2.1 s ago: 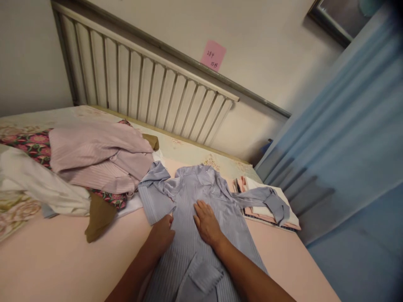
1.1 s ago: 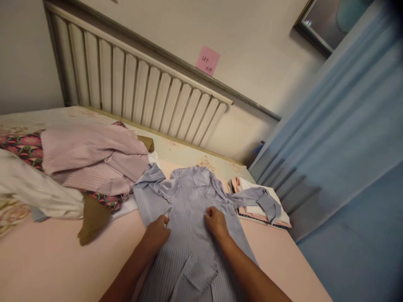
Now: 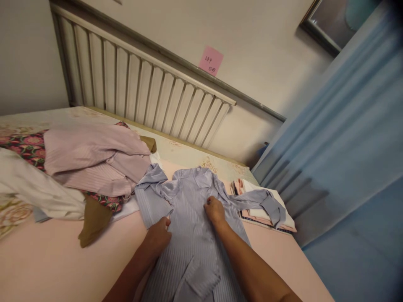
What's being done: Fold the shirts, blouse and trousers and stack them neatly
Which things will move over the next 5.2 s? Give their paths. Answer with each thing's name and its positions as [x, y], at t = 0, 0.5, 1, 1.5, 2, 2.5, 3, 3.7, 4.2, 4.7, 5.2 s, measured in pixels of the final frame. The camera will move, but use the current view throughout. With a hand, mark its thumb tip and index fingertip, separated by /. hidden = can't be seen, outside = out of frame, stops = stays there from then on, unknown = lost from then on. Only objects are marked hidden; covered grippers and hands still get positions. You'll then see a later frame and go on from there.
light blue striped shirt: [194, 232] [194, 233] [194, 232] [203, 231] [205, 235] [206, 237] [208, 240] stops
left hand: [164, 234]/[169, 227] [165, 235]/[169, 226] [165, 234]/[169, 226] [168, 230]/[166, 231] [155, 266]/[154, 269] [148, 296]/[146, 293] outside/[135, 291] [204, 301]/[201, 270] [160, 263]/[153, 256] [147, 281]/[147, 282] [140, 292]/[142, 286]
right hand: [208, 205]/[207, 201] [211, 205]/[209, 201] [206, 209]/[202, 205] [255, 239]/[251, 233] [259, 267]/[258, 270] [268, 281]/[261, 275] [273, 286]/[266, 277] [274, 289]/[265, 278] stops

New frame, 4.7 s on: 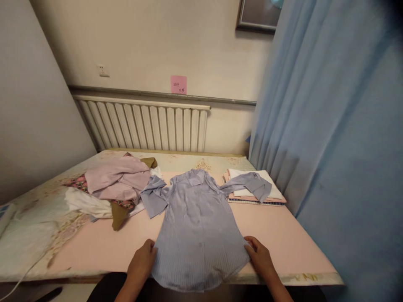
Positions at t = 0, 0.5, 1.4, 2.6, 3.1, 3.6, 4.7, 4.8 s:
left hand: [154, 247]/[155, 249] [149, 251]/[151, 250] [184, 215]/[181, 206] unknown

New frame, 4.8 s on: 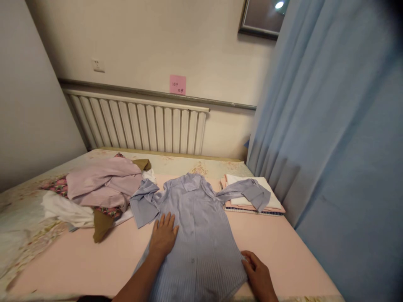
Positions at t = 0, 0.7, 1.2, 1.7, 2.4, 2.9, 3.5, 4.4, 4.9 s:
left hand: [177, 226]/[174, 215] [176, 226]/[174, 215] [177, 226]/[174, 215] [177, 226]/[174, 215] [177, 226]/[175, 215] [177, 226]/[175, 216] [175, 230]/[173, 218] [168, 249]/[165, 233] unknown
right hand: [244, 259]/[240, 256] [243, 259]/[239, 256] [244, 259]/[240, 256] [244, 259]/[240, 256] [244, 259]/[240, 256] [246, 255]/[243, 251] [216, 256]/[216, 239] [217, 252]/[219, 238] [222, 254]/[224, 238]

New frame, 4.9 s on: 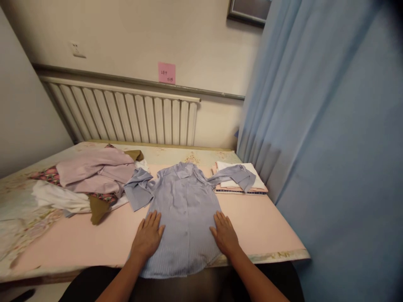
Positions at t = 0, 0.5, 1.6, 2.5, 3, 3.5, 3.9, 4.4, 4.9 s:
right hand: [212, 227]/[213, 215] [235, 222]/[231, 215] [235, 223]/[232, 218] [230, 228]/[224, 223] stops

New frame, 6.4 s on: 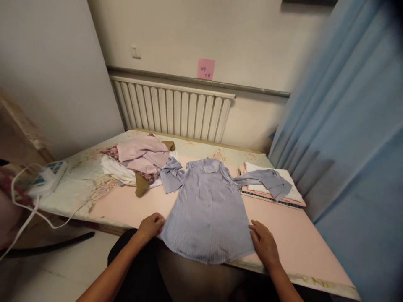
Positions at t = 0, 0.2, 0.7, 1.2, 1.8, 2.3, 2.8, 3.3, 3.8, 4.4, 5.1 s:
left hand: [163, 220]/[163, 223] [165, 225]/[163, 228] [163, 230]/[163, 227] [167, 226]/[164, 226] [167, 230]/[164, 227] [166, 230]/[164, 227] [168, 226]/[165, 228] [168, 230]/[165, 229] stops
right hand: [253, 231]/[249, 226] [253, 231]/[249, 226] [263, 228]/[260, 224] [261, 234]/[258, 232] [261, 240]/[257, 234] [263, 241]/[258, 235] [262, 241]/[258, 236] [261, 239]/[258, 236] [263, 237]/[258, 235] [263, 238]/[257, 234] [260, 240]/[256, 236]

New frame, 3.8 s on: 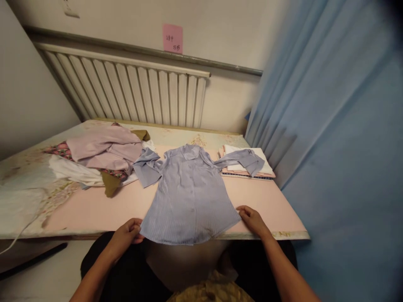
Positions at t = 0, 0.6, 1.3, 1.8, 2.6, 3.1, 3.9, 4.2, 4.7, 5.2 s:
left hand: [146, 226]/[145, 225] [147, 226]/[144, 224] [146, 226]/[144, 227] [190, 214]/[193, 206] [236, 221]/[238, 209] [237, 221]/[238, 208] [237, 222]/[237, 209] [237, 222]/[237, 208] [237, 224]/[237, 211] [211, 220]/[216, 215]
right hand: [241, 211]/[237, 210] [241, 212]/[237, 210] [239, 215]/[236, 212] [238, 212]/[236, 212] [236, 184]/[236, 189] [219, 169]/[218, 170] [218, 167]/[218, 168] [218, 169]/[219, 172] [212, 186]/[207, 181] [214, 196]/[212, 188]

